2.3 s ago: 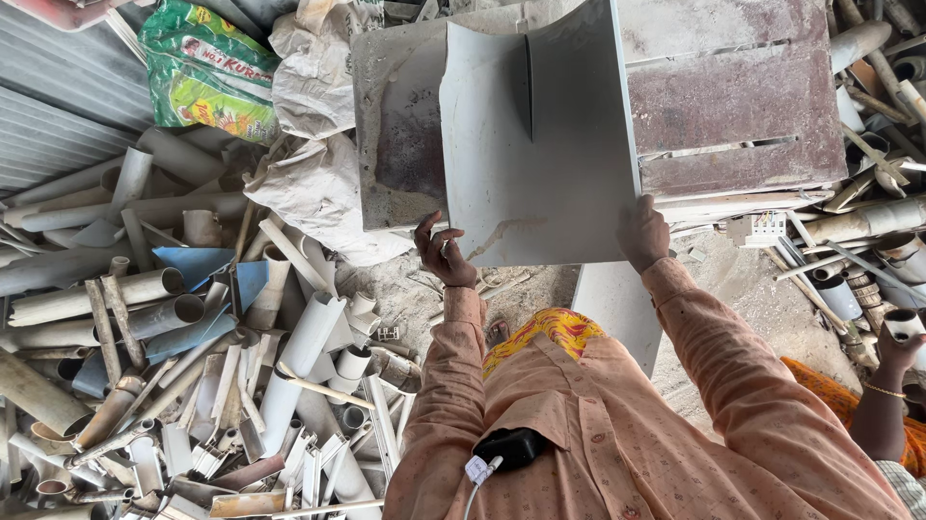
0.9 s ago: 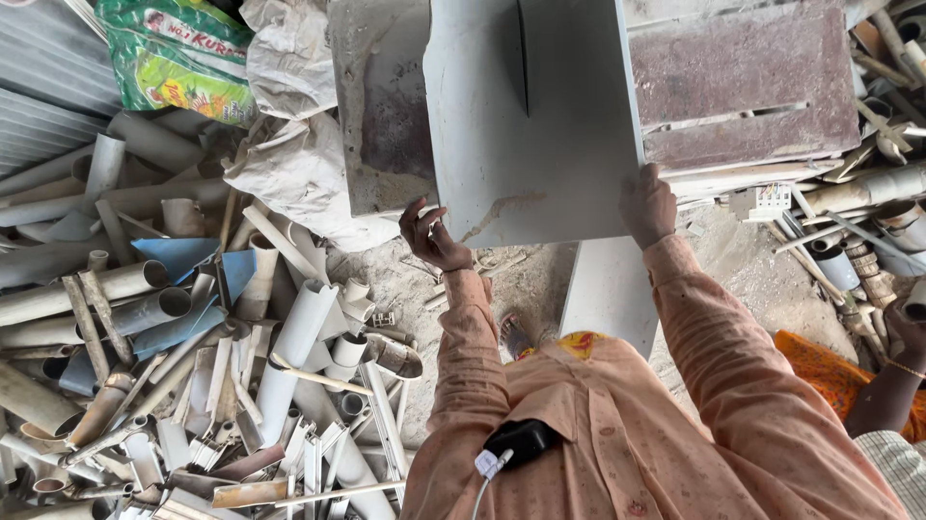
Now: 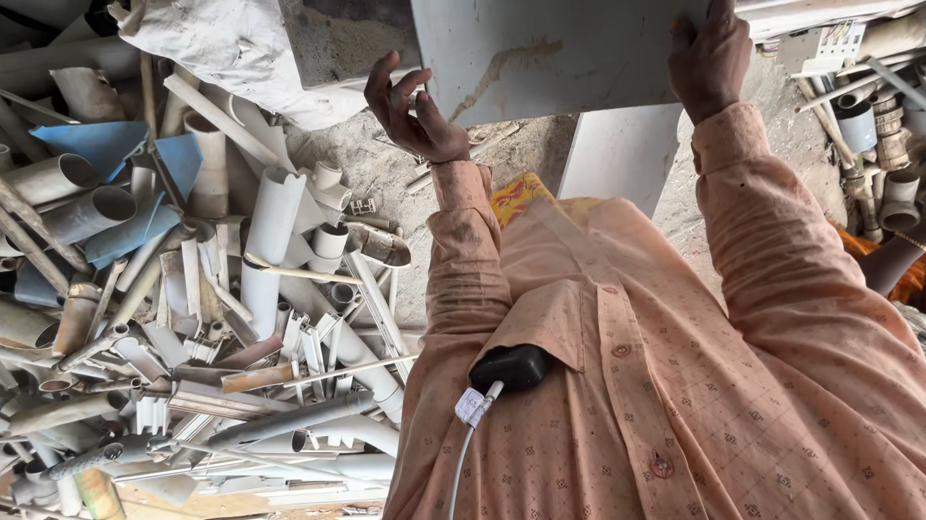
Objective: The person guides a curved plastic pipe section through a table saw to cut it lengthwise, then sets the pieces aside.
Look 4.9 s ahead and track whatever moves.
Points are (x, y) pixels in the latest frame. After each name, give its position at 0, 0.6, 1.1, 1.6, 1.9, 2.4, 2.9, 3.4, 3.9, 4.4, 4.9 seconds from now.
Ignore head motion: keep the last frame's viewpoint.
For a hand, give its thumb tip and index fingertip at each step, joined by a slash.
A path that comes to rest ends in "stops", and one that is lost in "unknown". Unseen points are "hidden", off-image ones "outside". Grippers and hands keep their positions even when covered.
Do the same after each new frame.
curved gray plastic pipe section: (553, 40) outside outside outside outside (536, 87) (561, 191) (636, 220) (794, 222) (867, 79) (713, 4)
left hand: (415, 95)/(426, 74) (407, 78)/(421, 56) (405, 72)/(420, 52) (408, 71)/(421, 51) (424, 70)/(428, 53) (563, 234)/(549, 216) (540, 313)/(521, 296) (572, 331)/(559, 315) (647, 278)/(611, 260) (710, 132)/(687, 16) (643, 115)/(620, 74)
right hand: (685, 25)/(703, 10) (673, 8)/(699, 7) outside (668, 1)/outside (668, 1)/outside (658, 178)/(678, 176) (694, 299)/(709, 288) (834, 268)/(859, 226) outside outside outside

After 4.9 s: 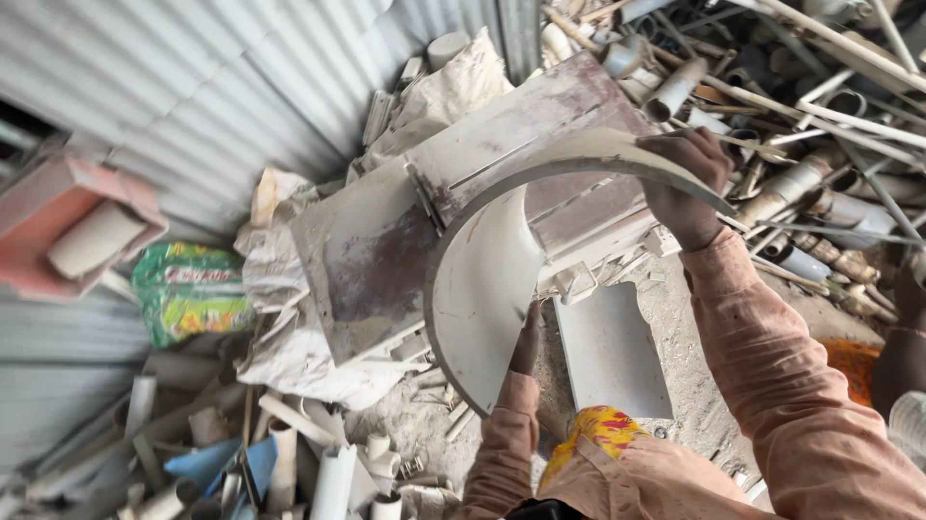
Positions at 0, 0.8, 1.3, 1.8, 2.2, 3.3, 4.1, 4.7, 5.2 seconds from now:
curved gray plastic pipe section: (492, 257) (579, 333) (580, 348) (559, 333) (540, 311) (516, 292) (512, 287) (511, 286) (502, 279)
left hand: (524, 304)/(505, 289) (471, 330)/(469, 332) (475, 350)/(471, 359) (457, 339)/(455, 343) (474, 358)/(462, 335) (494, 405)/(472, 386) (485, 408)/(465, 390) (481, 407)/(473, 388) (521, 390)/(460, 384)
right hand: (630, 154)/(637, 150) (636, 219)/(641, 227) (602, 243)/(598, 243) (616, 240)/(591, 258) (647, 326)/(632, 313) (620, 286)/(618, 268) (619, 292)/(618, 275) stops

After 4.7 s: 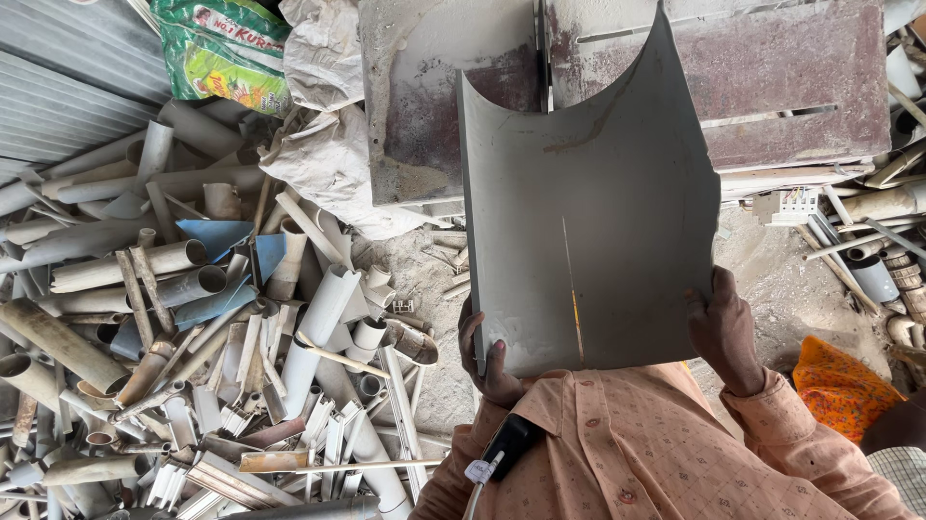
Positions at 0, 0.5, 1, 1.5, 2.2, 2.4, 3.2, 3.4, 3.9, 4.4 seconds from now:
curved gray plastic pipe section: (586, 225) (583, 217) (584, 215) (585, 215) (584, 209) (584, 208) (582, 204) stops
left hand: (495, 341)/(493, 317) (555, 363)/(494, 329) (498, 340)/(502, 325) (490, 328)/(485, 304) (495, 333)/(500, 319) (495, 334)/(502, 320) (490, 322)/(477, 294) stops
right hand: (694, 290)/(707, 273) (690, 287)/(703, 272) (689, 285)/(704, 272) (690, 285)/(703, 273) (686, 281)/(703, 269) (687, 281)/(703, 270) (685, 277)/(701, 267) stops

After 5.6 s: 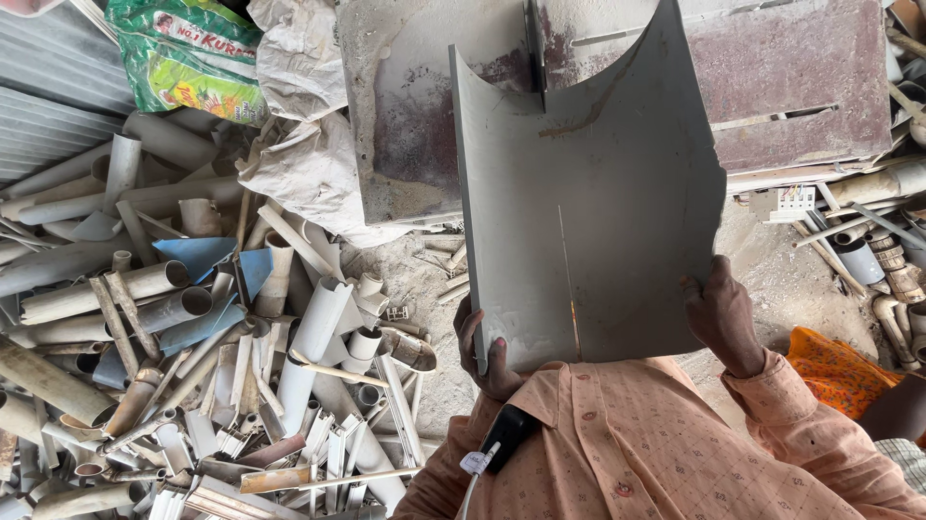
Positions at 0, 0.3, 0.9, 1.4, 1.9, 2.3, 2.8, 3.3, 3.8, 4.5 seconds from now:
left hand: (497, 344)/(494, 324) (498, 342)/(485, 310) (499, 339)/(494, 311) (497, 338)/(481, 306) (498, 337)/(480, 305) (499, 338)/(483, 307) (495, 332)/(485, 300) (493, 331)/(487, 304) (504, 328)/(486, 301) (508, 326)/(490, 298)
right hand: (689, 277)/(706, 269) (689, 276)/(705, 269) (689, 274)/(707, 267) (689, 272)/(707, 266) (689, 272)/(708, 267) (691, 270)/(707, 263) (691, 268)/(707, 262) (689, 266)/(708, 258) (696, 257)/(706, 248) (688, 251)/(699, 240)

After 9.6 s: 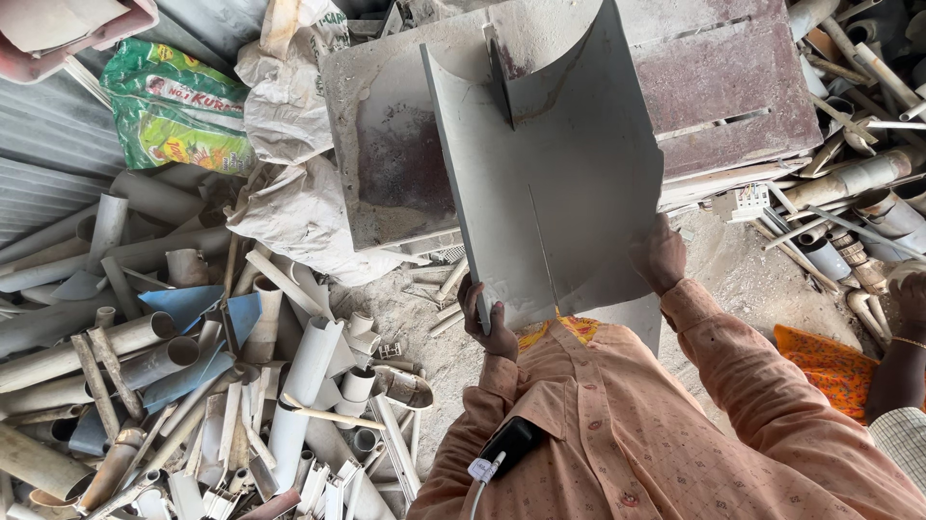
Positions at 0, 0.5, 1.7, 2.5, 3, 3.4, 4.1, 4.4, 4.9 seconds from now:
left hand: (498, 307)/(482, 282) (498, 309)/(483, 282) (498, 316)/(473, 293) (476, 254)/(460, 258) (474, 252)/(453, 254) (474, 250)/(457, 256) (472, 246)/(452, 250) stops
right hand: (640, 235)/(653, 224) (637, 234)/(652, 224) (624, 255)/(639, 243) (625, 224)/(629, 220) (624, 220)/(627, 218) (622, 217)/(635, 215) (624, 212)/(639, 198) (624, 209)/(637, 206) (623, 208)/(634, 205)

